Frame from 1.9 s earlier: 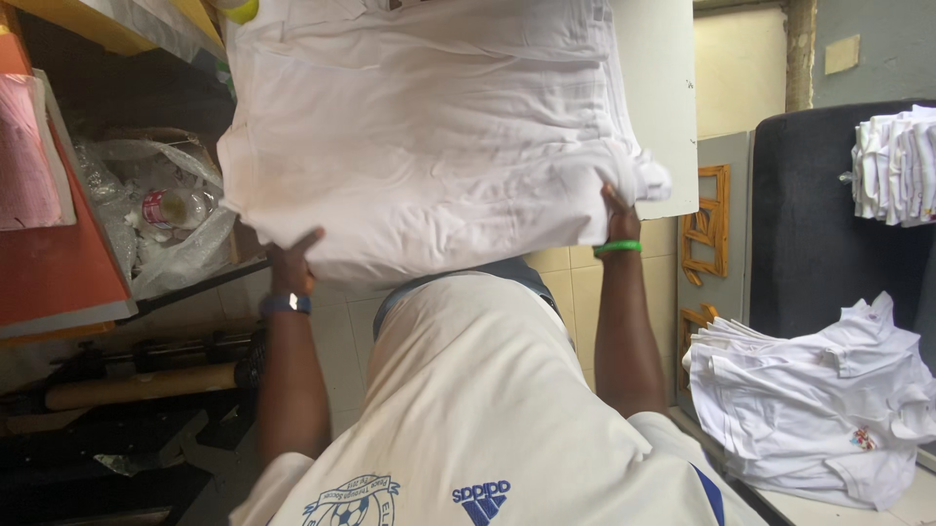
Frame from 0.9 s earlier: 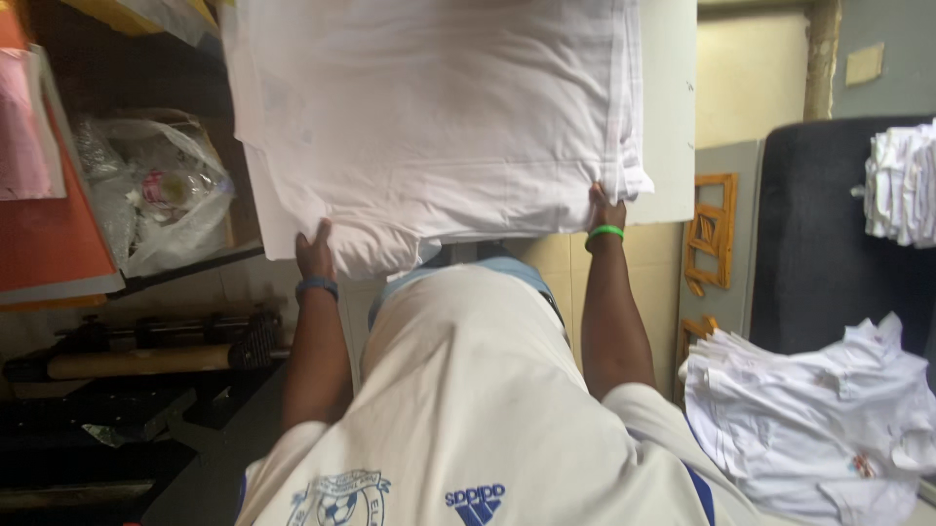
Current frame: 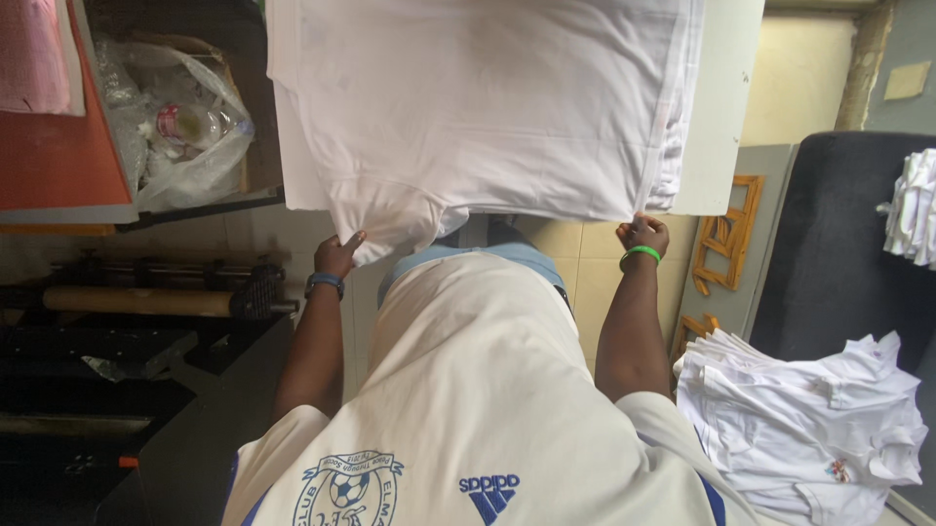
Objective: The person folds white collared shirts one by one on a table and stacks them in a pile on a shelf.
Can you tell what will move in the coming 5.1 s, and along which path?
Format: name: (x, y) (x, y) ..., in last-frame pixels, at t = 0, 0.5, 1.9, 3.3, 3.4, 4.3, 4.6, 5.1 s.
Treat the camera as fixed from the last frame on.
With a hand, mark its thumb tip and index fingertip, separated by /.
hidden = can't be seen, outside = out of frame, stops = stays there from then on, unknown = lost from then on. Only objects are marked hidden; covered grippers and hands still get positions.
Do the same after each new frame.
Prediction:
white polo shirt with colorful logo: (475, 110) (484, 118) (488, 111) (498, 64) (500, 57) (513, 28) (511, 57) (510, 76)
left hand: (362, 232)/(356, 245) (363, 213)/(342, 209) (343, 209)/(336, 211) (329, 104)/(303, 88) (330, 112)/(308, 96) (308, 46)/(302, 47) (306, 112)/(306, 118) (316, 158)/(314, 154)
right hand: (639, 212)/(647, 215) (609, 204)/(637, 207) (646, 219)/(648, 190) (657, 88)/(684, 75) (650, 106)/(683, 82) (692, 78)/(700, 58) (678, 138)/(674, 132) (676, 172)/(678, 154)

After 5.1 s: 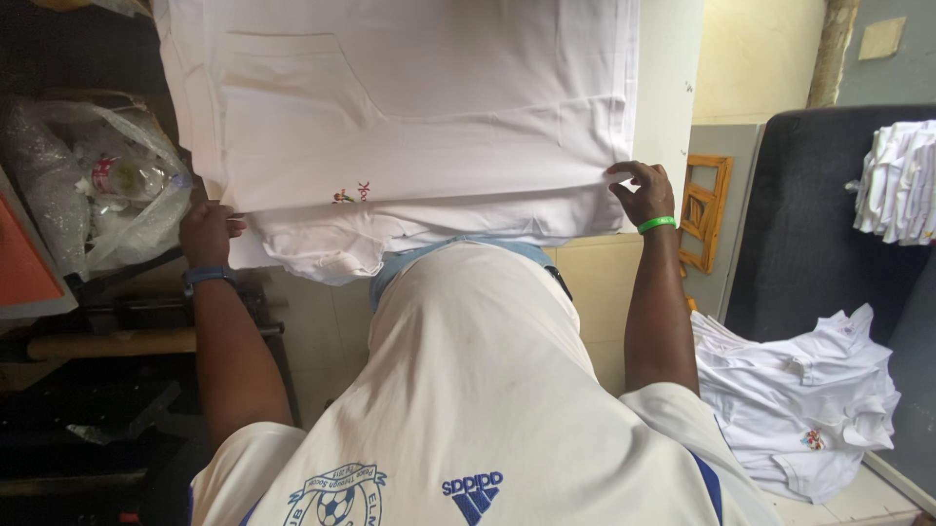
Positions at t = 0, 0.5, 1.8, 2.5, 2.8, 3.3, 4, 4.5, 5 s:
white polo shirt with colorful logo: (421, 105) (410, 98) (383, 109) (387, 108) (384, 101) (405, 102) (409, 103) (384, 102) (427, 77)
left hand: (231, 210)/(229, 206) (239, 202)/(228, 202) (228, 194)/(229, 192) (237, 204)/(230, 206) (220, 141)/(188, 128) (268, 140)/(250, 143) (276, 190)/(251, 183) (235, 89)/(213, 80) outside
right hand: (609, 189)/(608, 171) (592, 137)/(592, 129) (343, 54)/(336, 16) (297, 48)/(279, 25) (322, 127)/(296, 123) (347, 151)/(325, 149) (366, 199)/(353, 199) (470, 44)/(460, 32) outside

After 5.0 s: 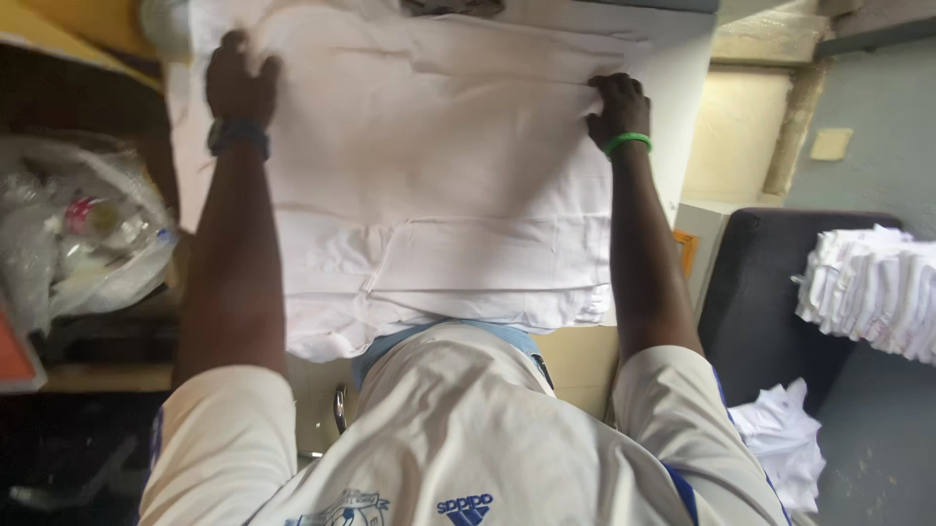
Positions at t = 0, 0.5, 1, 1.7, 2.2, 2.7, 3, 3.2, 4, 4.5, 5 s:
white polo shirt with colorful logo: (431, 175) (429, 195) (427, 222) (411, 213) (416, 222) (414, 225) (410, 222) (411, 226) (398, 225) (406, 225) (429, 224)
left hand: (273, 58)/(241, 29) (243, 159)/(216, 137) (260, 205)/(242, 204) (250, 195)/(231, 181) (253, 241)/(243, 230) (259, 199)/(252, 193) (244, 188)/(238, 185) (239, 195)/(236, 191) (243, 189)/(230, 174) (285, 271)/(273, 256) (351, 262)/(347, 252)
right hand: (593, 118)/(591, 81) (621, 159)/(613, 154) (607, 233)/(599, 228) (430, 208)/(427, 191) (381, 222)/(385, 209) (360, 202)/(367, 191) (368, 191)/(375, 183) (370, 188)/(377, 184) (339, 178)/(359, 169) (539, 214)/(544, 203) (603, 226)/(616, 228)

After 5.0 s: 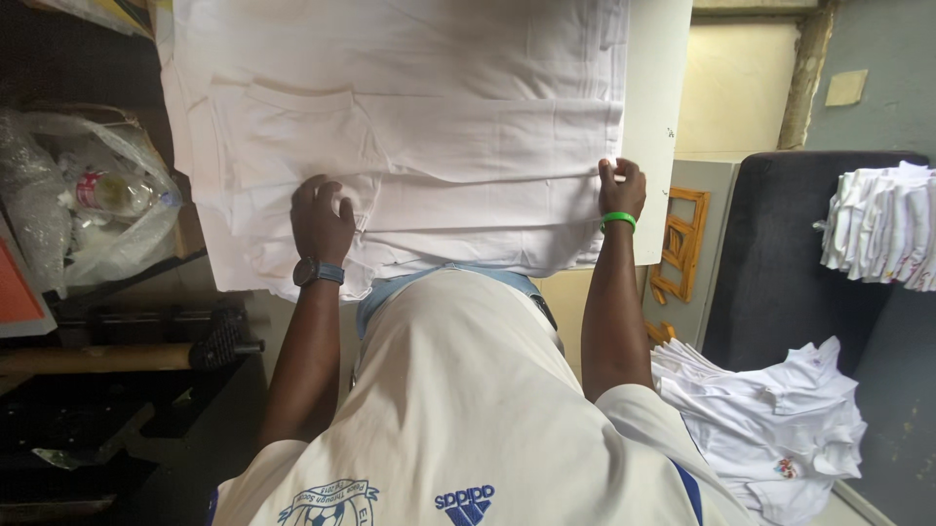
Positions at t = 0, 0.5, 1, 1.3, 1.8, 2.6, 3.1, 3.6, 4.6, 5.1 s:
white polo shirt with colorful logo: (424, 168) (423, 161) (437, 162) (443, 158) (432, 172) (429, 163) (427, 163) (383, 161) (364, 161) (365, 163)
left hand: (344, 200)/(338, 187) (373, 120)/(372, 98) (371, 92)/(368, 94) (375, 95)/(373, 73) (405, 232)/(408, 219) (428, 213)/(435, 202) (424, 217)/(427, 209) (410, 219)/(413, 213) (391, 242)/(399, 221) (481, 237)/(502, 210)
right hand: (604, 160)/(618, 163) (599, 100)/(603, 99) (612, 91)/(618, 95) (629, 100)/(639, 91) (595, 212)/(608, 218) (607, 140)/(609, 166) (601, 148)/(606, 147) (447, 151)/(463, 123) (484, 113)/(483, 93) (477, 104)/(482, 97)

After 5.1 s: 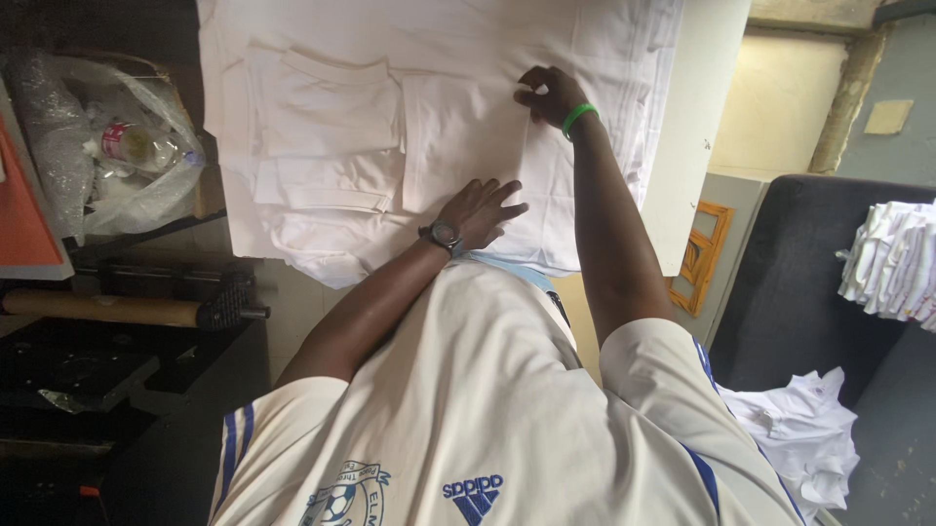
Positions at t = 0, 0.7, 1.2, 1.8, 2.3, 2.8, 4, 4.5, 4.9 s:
white polo shirt with colorful logo: (395, 143) (392, 137) (314, 152) (283, 146) (286, 138) (313, 100) (455, 141) (454, 160) (509, 263)
left hand: (503, 230)/(527, 206) (499, 219)/(509, 216) (328, 218)/(308, 210) (243, 206)/(236, 201) (242, 177)/(252, 190) (277, 167)/(253, 134) (407, 170)/(394, 164) (409, 175)/(407, 155) (462, 256)/(485, 236)
right hand: (515, 95)/(520, 88) (513, 94)/(525, 85) (317, 44)/(322, 48) (235, 94)/(207, 45) (259, 79)/(246, 32) (368, 57)/(346, 13) (506, 176)/(520, 174) (499, 184)/(506, 174) (540, 299)/(557, 272)

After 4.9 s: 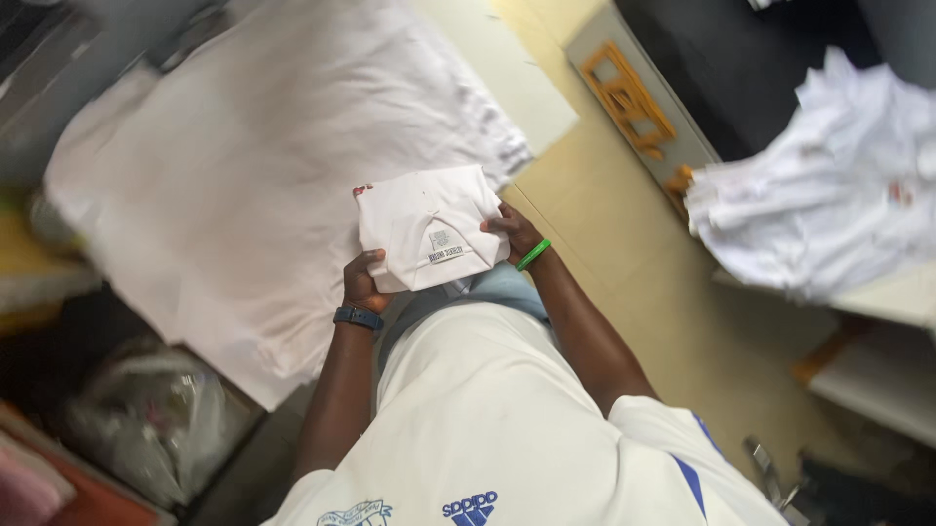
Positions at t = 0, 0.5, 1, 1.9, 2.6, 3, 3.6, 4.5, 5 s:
white polo shirt with colorful logo: (430, 226) (637, 129) (751, 75) outside outside outside outside stops
left hand: (386, 252)/(394, 226) (577, 139)/(601, 109) (687, 67)/(708, 46) outside outside outside outside outside outside
right hand: (477, 229)/(472, 199) (684, 169)/(690, 127) (774, 115)/(778, 83) outside outside outside outside outside outside

